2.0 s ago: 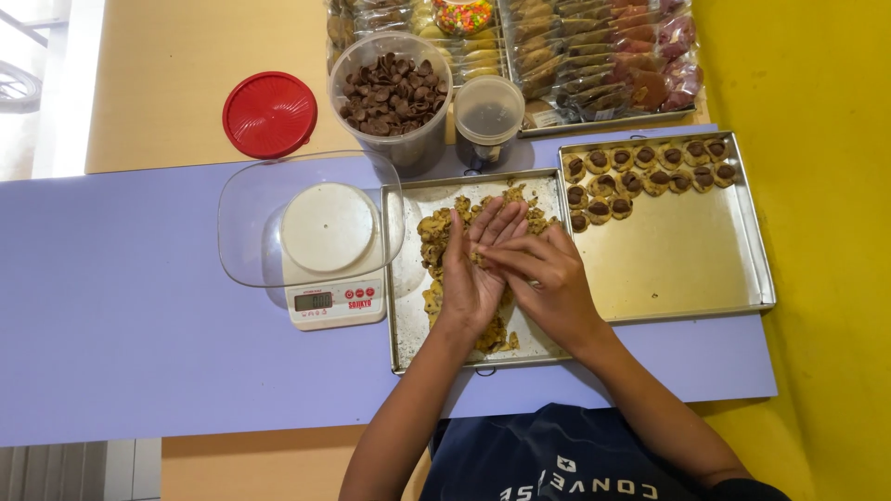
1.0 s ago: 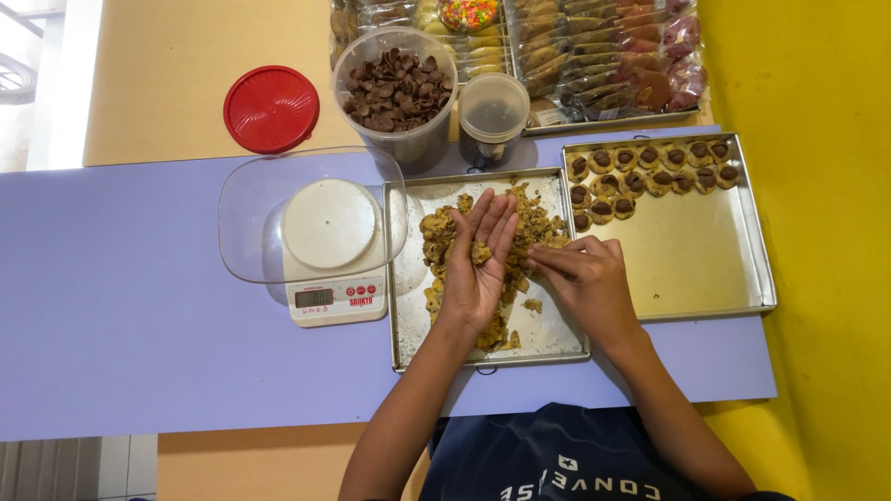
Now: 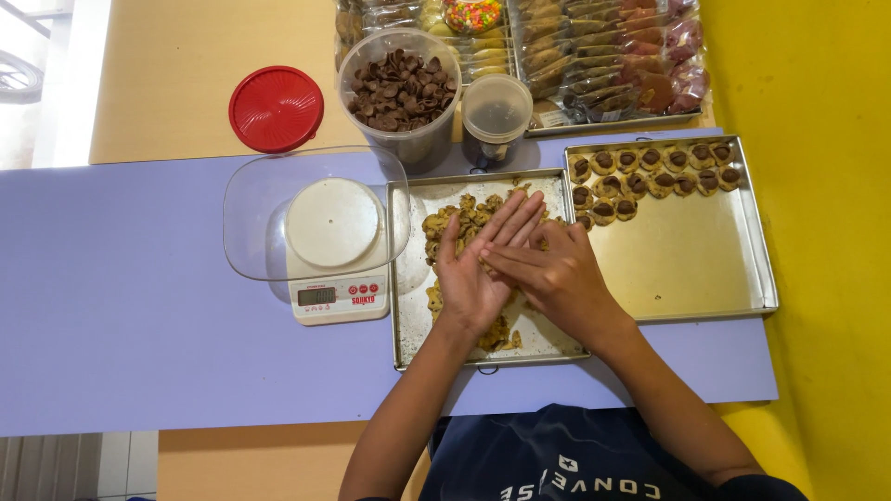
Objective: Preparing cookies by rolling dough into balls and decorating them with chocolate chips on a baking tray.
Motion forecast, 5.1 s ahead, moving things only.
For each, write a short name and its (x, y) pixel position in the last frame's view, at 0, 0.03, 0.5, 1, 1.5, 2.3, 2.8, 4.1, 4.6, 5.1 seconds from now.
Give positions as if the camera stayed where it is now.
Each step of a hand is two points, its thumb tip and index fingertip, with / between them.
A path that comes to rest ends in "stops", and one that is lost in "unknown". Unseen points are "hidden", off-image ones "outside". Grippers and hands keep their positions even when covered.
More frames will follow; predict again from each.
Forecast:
cookie dough ball: (484, 264) (484, 264) (485, 270) hidden hidden (519, 261) hidden (508, 274) (508, 258) (508, 243)
left hand: (453, 216)/(520, 193) (454, 216)/(521, 194) (449, 216)/(514, 192) (458, 212)/(511, 189) (483, 219)/(539, 206) (482, 227)/(536, 206) (479, 224)/(532, 204) stops
right hand: (498, 271)/(489, 257) (497, 271)/(489, 259) (483, 278)/(480, 259) (486, 281)/(476, 272) (486, 300)/(478, 242) (547, 274)/(515, 245) (535, 321)/(503, 276) (517, 357)/(485, 303) (519, 318)/(480, 266) (536, 283)/(497, 235)

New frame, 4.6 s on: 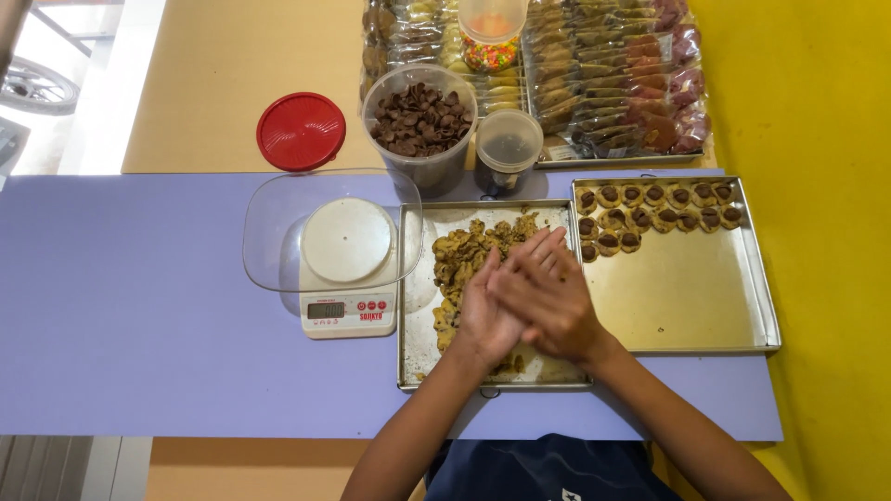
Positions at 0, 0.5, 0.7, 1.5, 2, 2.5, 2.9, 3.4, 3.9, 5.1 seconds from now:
cookie dough ball: (514, 285) (515, 270) (524, 267) (508, 284) (506, 287) stops
left hand: (492, 244)/(544, 232) (489, 247)/(543, 234) (495, 250)/(548, 238) (484, 246)/(532, 231) (473, 246)/(534, 231) (471, 246)/(532, 230) (469, 246)/(530, 229) (472, 249)/(532, 230) (477, 248)/(535, 229) (489, 244)/(541, 232)
right hand: (523, 343)/(487, 291) (541, 309)/(505, 262) (557, 307)/(517, 274) (546, 296)/(523, 269) (510, 299)/(506, 275) (507, 301)/(507, 284) (503, 308)/(503, 284) (511, 305)/(508, 283) (513, 303)/(508, 287) (507, 308)/(510, 283)

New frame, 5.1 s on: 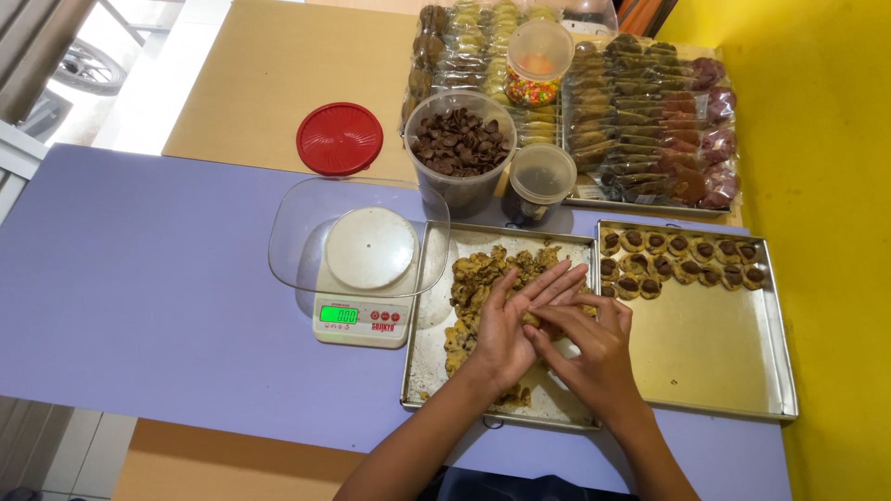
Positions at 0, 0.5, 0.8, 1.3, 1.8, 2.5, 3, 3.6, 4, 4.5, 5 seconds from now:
cookie dough ball: (530, 319) (558, 315) (571, 324) (571, 326) (580, 320) (589, 316) (585, 316) (442, 269) (373, 258) (366, 248) (368, 261)
left hand: (519, 268)/(570, 264) (508, 270)/(563, 259) (504, 270)/(558, 256) (496, 267)/(552, 252) (489, 276)/(545, 252) (506, 266)/(559, 246) (481, 265)/(524, 255) (489, 274)/(499, 280) (485, 270)/(498, 265) (486, 271)/(502, 270) (490, 276)/(502, 274)
right hand: (527, 334)/(534, 309) (553, 321)/(561, 302) (564, 331)/(573, 310) (563, 334)/(570, 311) (579, 324)/(585, 303) (589, 321)/(596, 305) (584, 323)/(594, 307) (445, 277)/(443, 257) (374, 259)/(365, 249) (368, 250)/(371, 250) (372, 243)/(365, 234)

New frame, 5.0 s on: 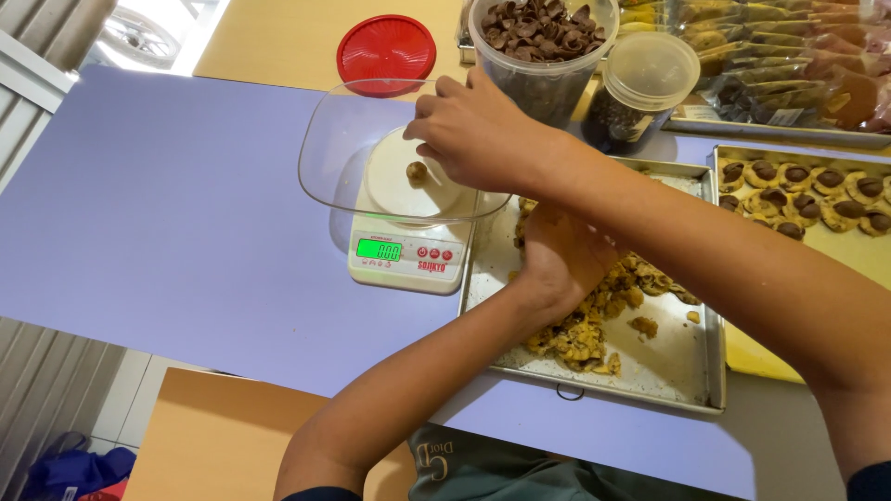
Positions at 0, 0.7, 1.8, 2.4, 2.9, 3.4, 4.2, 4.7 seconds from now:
cookie dough ball: (416, 173) (416, 173) hidden hidden hidden hidden hidden (614, 259)
left hand: (575, 191)/(593, 187) (574, 195)/(585, 202) (561, 189)/(586, 179) (550, 175)/(568, 195) (550, 170)/(639, 153) (545, 163)/(682, 187) (546, 159)/(697, 181) (548, 175)/(659, 175)
right hand: (422, 148)/(413, 138) (412, 150)/(396, 124) (418, 175)/(426, 172) (571, 231)/(577, 218) (545, 224)/(540, 160) (528, 252)/(572, 216) (535, 269)/(554, 193) (640, 241)/(631, 209)

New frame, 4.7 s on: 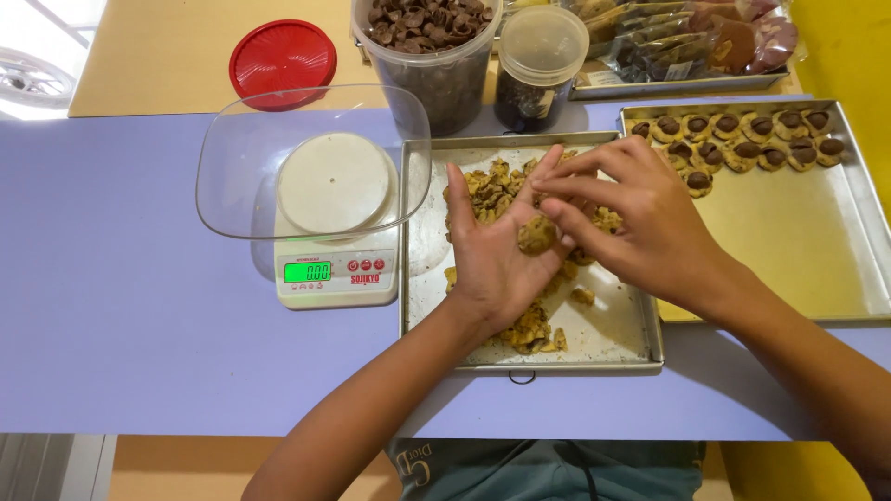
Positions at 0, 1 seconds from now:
cookie dough ball: (536, 235) (744, 158)
right hand: (549, 215)/(537, 184) (751, 155)/(753, 150)

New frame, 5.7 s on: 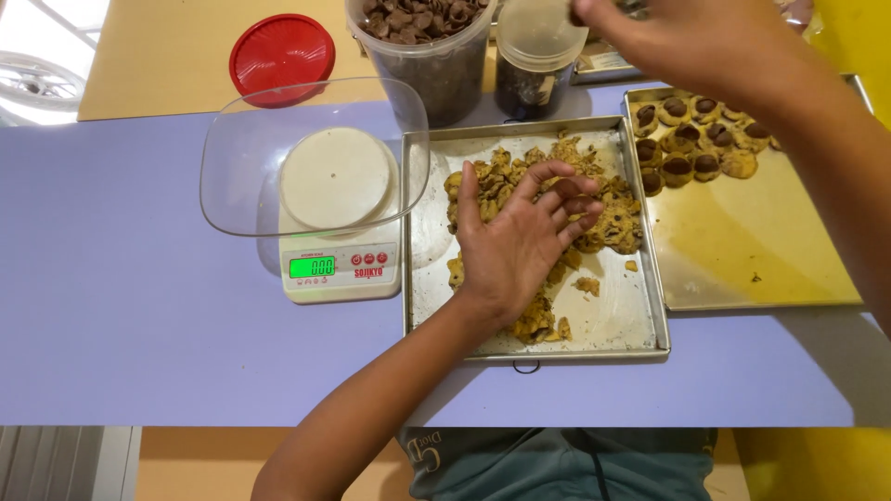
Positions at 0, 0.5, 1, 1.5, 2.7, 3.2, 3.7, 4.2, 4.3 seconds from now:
brown chocolate chip: (576, 14) (763, 127) (748, 151) (746, 155) (743, 165) stops
left hand: (469, 167)/(571, 177) (479, 167)/(567, 178) (496, 173)/(567, 178) (495, 173)/(568, 178) (501, 176)/(569, 177) (501, 175)/(569, 177) (501, 173)/(569, 178) (471, 164)/(537, 161) (468, 163)/(534, 159)
right hand: (575, 6)/(580, 1) (765, 120)/(772, 112) (753, 153)/(765, 140) (751, 159)/(761, 148) (744, 173)/(750, 156) (744, 173)/(762, 158) (746, 169)/(765, 159) (728, 167)/(730, 130) (683, 195)/(677, 146)

